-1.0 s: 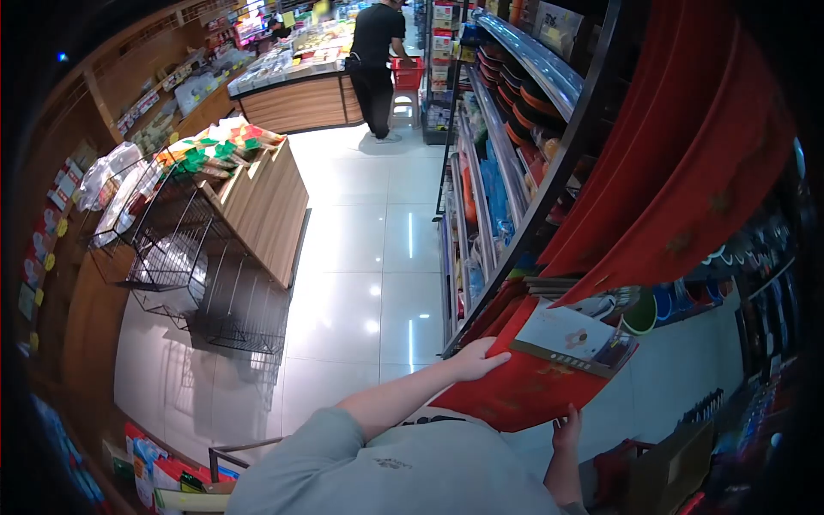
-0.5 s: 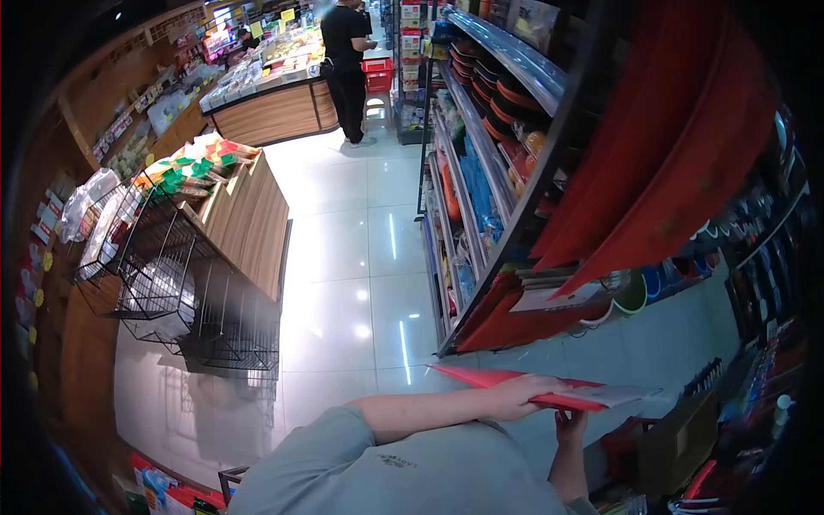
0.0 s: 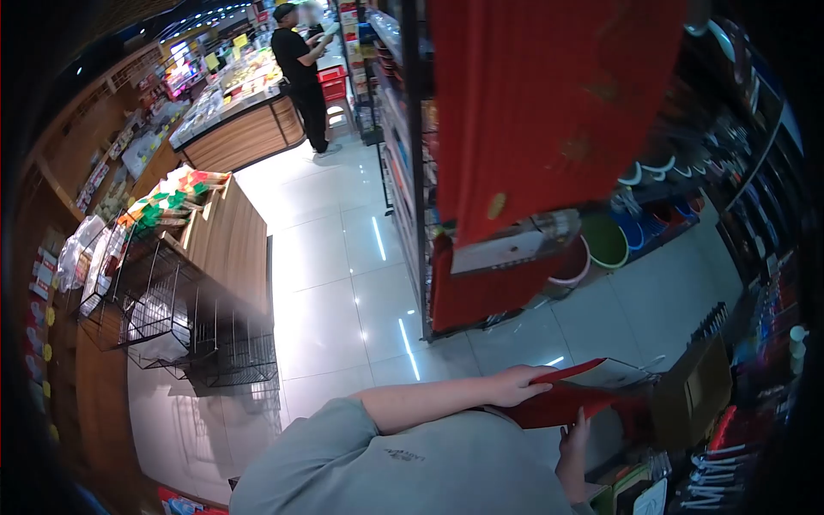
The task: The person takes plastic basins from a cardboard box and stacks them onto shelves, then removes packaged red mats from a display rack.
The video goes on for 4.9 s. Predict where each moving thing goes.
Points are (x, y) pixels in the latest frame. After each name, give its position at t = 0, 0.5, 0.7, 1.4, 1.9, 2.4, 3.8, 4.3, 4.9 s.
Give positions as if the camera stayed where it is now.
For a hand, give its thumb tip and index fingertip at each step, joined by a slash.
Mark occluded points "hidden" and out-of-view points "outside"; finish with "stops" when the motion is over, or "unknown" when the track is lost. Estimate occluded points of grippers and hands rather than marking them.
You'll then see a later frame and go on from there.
packaged red mat: (573, 395) (596, 425) (601, 447) (585, 420) (517, 362) (508, 325) (513, 275) stops
left hand: (549, 387)/(561, 374) (584, 412)/(584, 407) (599, 421)/(598, 417) (567, 398)/(561, 399) (464, 364)/(467, 362) (455, 320)/(457, 326) (455, 328)/(445, 337) (503, 413)/(496, 407) (555, 422)/(540, 422)
right hand: (581, 409)/(585, 405) (615, 453)/(614, 449) (610, 479)/(613, 472) (604, 456)/(607, 448) (554, 373)/(553, 369) (546, 337)/(548, 333) (534, 445)/(536, 443) (532, 485)/(530, 484) (532, 507)/(521, 507)

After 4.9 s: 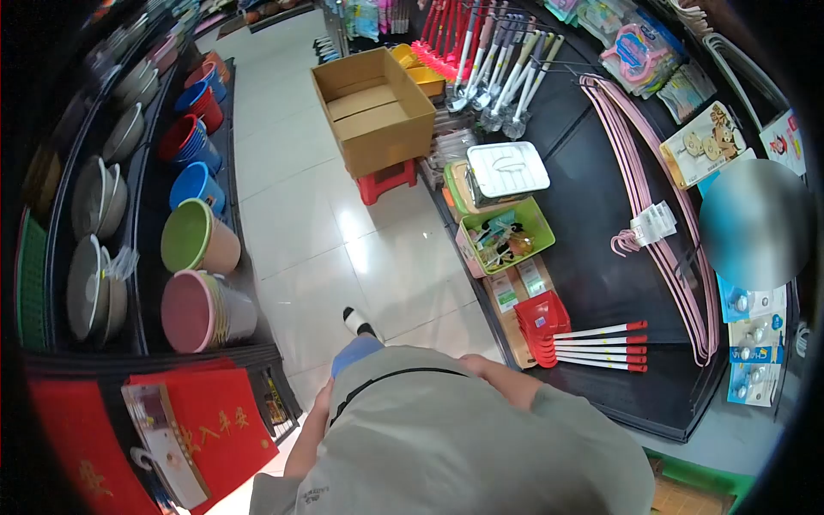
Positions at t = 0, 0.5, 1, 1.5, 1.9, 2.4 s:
left hand: (331, 376)/(337, 381) (311, 317)/(310, 320) (282, 262)/(283, 271) (281, 239)/(277, 250) (261, 234)/(265, 243) (215, 167)/(219, 171)
right hand: (451, 364)/(454, 368) (430, 302)/(437, 306) (378, 213)/(383, 216) (332, 119)/(334, 119) (304, 113)/(309, 105) (288, 96)/(291, 92)

